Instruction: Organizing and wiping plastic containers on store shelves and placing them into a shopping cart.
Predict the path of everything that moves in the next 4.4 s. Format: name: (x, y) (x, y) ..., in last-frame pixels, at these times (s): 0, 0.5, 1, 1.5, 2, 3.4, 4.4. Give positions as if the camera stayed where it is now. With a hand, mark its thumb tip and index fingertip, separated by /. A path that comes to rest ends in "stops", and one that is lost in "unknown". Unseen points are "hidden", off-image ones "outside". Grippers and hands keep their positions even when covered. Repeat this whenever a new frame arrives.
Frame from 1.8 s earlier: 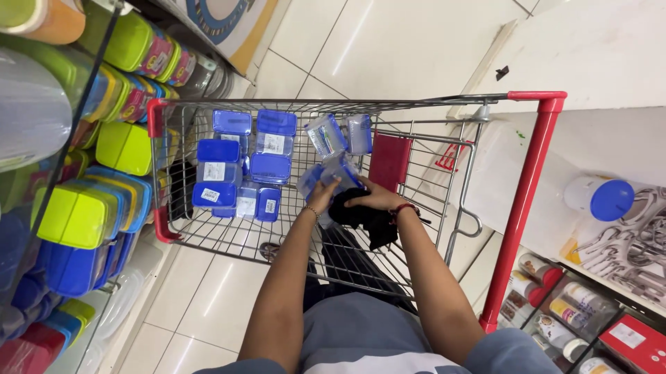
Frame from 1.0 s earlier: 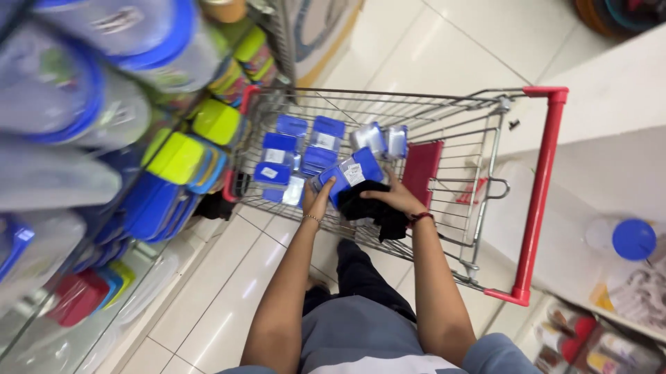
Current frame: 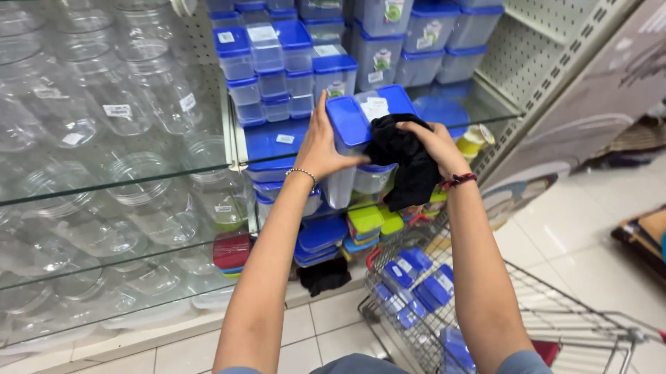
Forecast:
black cloth: (406, 156) (336, 78) (370, 93) (309, 88) (360, 73) (380, 57) (339, 91)
three-pack of blue-lidded containers: (371, 117) (340, 108) (341, 103) (344, 96) (343, 101) (345, 94) (353, 96)
left hand: (369, 161)/(320, 88) (343, 131)/(298, 92) (339, 125)/(294, 90) (329, 127)/(298, 103) (339, 125)/(294, 88) (341, 100)/(298, 72) (348, 125)/(316, 84)
right hand: (405, 124)/(401, 129) (329, 84)/(340, 71) (359, 73)/(370, 63) (301, 93)/(309, 83) (350, 77)/(363, 75) (377, 39)/(388, 36) (327, 86)/(331, 74)

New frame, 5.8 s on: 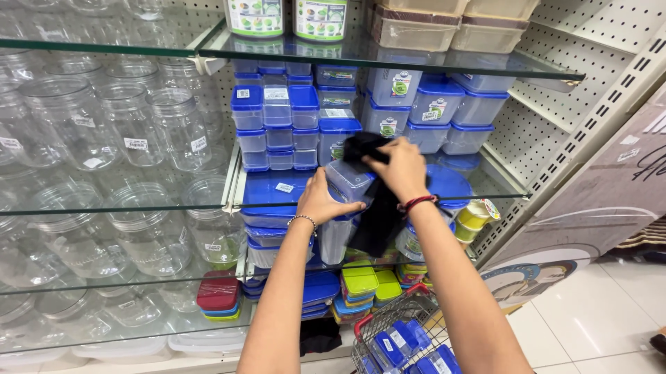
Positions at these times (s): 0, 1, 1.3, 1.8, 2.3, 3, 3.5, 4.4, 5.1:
black cloth: (375, 187) (402, 193) (421, 208) (420, 179) (420, 179) (420, 179) (420, 179) (451, 222) outside
three-pack of blue-lidded containers: (364, 179) (365, 174) (350, 161) (299, 111) (295, 87) (283, 73) (277, 75) (268, 57) (268, 57)
left hand: (362, 209)/(329, 170) (361, 206)/(326, 172) (340, 182)/(315, 157) (236, 118)/(238, 116) (260, 108)/(238, 81) (249, 86)/(230, 70) (245, 92)/(223, 76) (433, 245)/(445, 222) outside
right hand: (361, 162)/(372, 154) (409, 153)/(421, 147) (401, 147)/(402, 143) (325, 127)/(342, 105) (332, 104)/(336, 95) (315, 88)/(327, 64) (311, 94)/(320, 79) (463, 212)/(463, 208) outside

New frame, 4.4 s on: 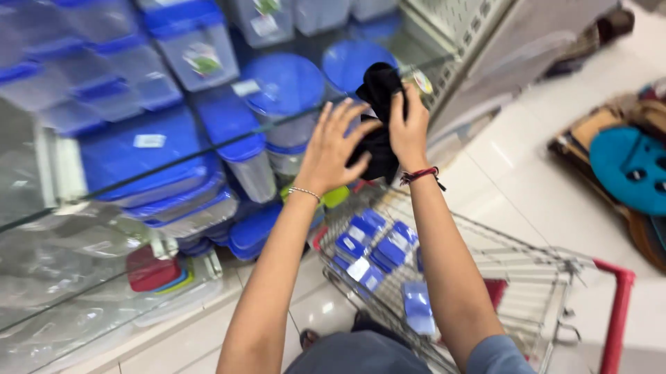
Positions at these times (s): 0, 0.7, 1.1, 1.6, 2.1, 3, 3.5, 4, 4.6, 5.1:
black cloth: (379, 119) (382, 279) (381, 277) (377, 281) (380, 203) outside (166, 39) (153, 38) (185, 6) (256, 4)
three-pack of blue-lidded containers: (394, 245) (394, 245) (382, 241) (386, 233) (333, 199) (221, 44) (222, 40) (214, 41) (204, 43) (206, 33)
left hand: (364, 148)/(372, 118) (370, 274)/(372, 268) (356, 273)/(344, 260) (359, 261)/(352, 250) (300, 209)/(297, 196) (184, 30)/(164, 35) (234, 84)/(160, 37) (233, 84)/(158, 28) (237, 86)/(143, 30) (236, 83)/(141, 24)
right hand: (392, 94)/(391, 88) (383, 281)/(386, 272) (381, 278)/(384, 272) (381, 279)/(379, 279) (386, 198)/(389, 188) outside (171, 56)/(177, 40) (161, 53)/(163, 32) (188, 33)/(197, 14) (239, 2)/outside

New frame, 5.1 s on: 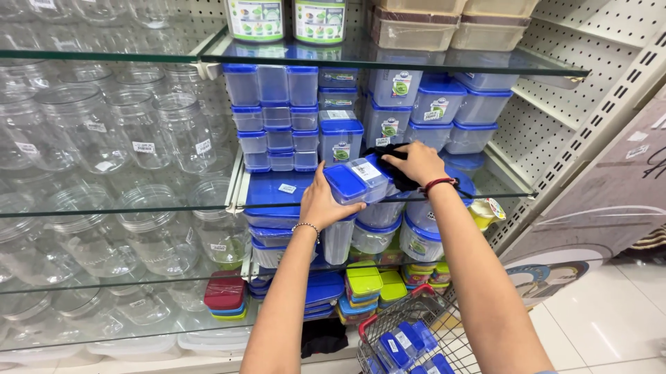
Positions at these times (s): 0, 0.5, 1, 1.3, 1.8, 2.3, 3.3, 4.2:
black cloth: (398, 166) (407, 185) (410, 146) (367, 178) (359, 169) (340, 171) (420, 173) (420, 173)
three-pack of blue-lidded containers: (364, 178) (366, 180) (369, 175) (356, 183) (354, 184) (361, 184) (328, 174) (292, 179)
left hand: (364, 208)/(319, 160) (357, 222)/(333, 164) (355, 168)/(321, 143) (355, 185)/(316, 160) (360, 208)/(320, 174) (363, 207)/(323, 174) (295, 165)/(283, 171) (273, 198)/(240, 170)
right hand: (383, 160)/(393, 153) (397, 179)/(403, 168) (408, 145)/(416, 131) (363, 176)/(367, 165) (352, 171)/(356, 161) (336, 179)/(341, 167) (358, 169)/(371, 158) (298, 200)/(318, 152)

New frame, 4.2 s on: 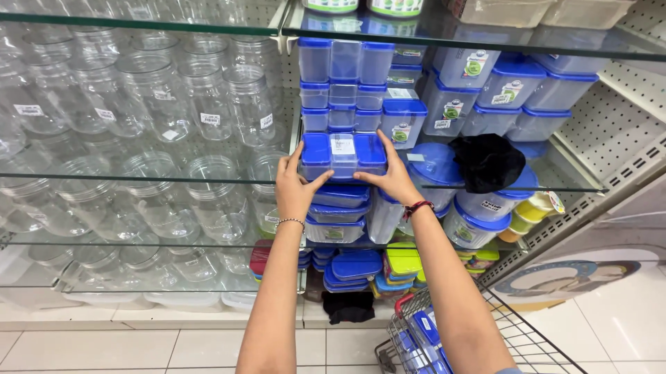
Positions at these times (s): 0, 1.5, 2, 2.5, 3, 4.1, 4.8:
black cloth: (487, 161) (474, 329) outside outside outside (417, 182) (398, 161)
three-pack of blue-lidded containers: (343, 154) (285, 155) stops
three-pack of blue-lidded containers: hidden outside outside outside outside (392, 197) (405, 191)
left hand: (332, 174)/(302, 143) (452, 303)/(455, 309) outside outside outside/(428, 362) (379, 183)/(342, 163) (403, 212)/(370, 157)
right hand: (355, 178)/(379, 129) (490, 319)/(492, 321) outside outside outside (424, 186)/(429, 167) (398, 172)/(394, 158)

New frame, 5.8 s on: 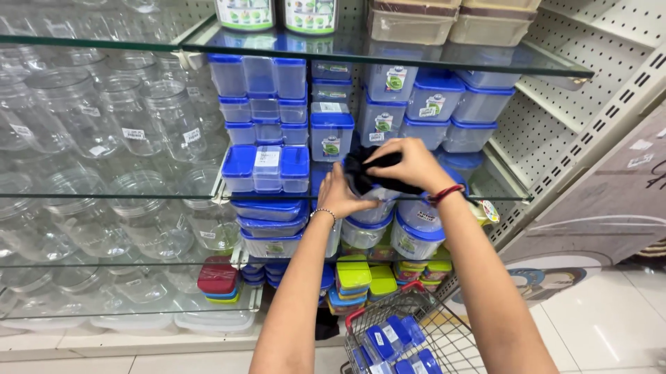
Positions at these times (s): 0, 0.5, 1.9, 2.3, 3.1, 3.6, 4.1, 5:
black cloth: (370, 171) (371, 171) (379, 155) (404, 145) (385, 146) (382, 140) (400, 153) (434, 192)
three-pack of blue-lidded containers: (377, 183) (381, 183) (377, 173) (377, 166) (378, 172) (377, 169) (375, 169) (338, 125)
left hand: (377, 206)/(344, 160) (378, 206)/(344, 160) (385, 198)/(343, 143) (380, 195)/(344, 161) (382, 198)/(344, 164) (383, 195)/(344, 161) (379, 194)/(343, 164) (327, 146)/(268, 96)
right hand: (372, 173)/(370, 161) (372, 177)/(364, 165) (374, 158)/(372, 143) (399, 147)/(398, 135) (379, 154)/(380, 145) (380, 151)/(378, 141) (396, 163)/(395, 152) (377, 141)/(383, 129)

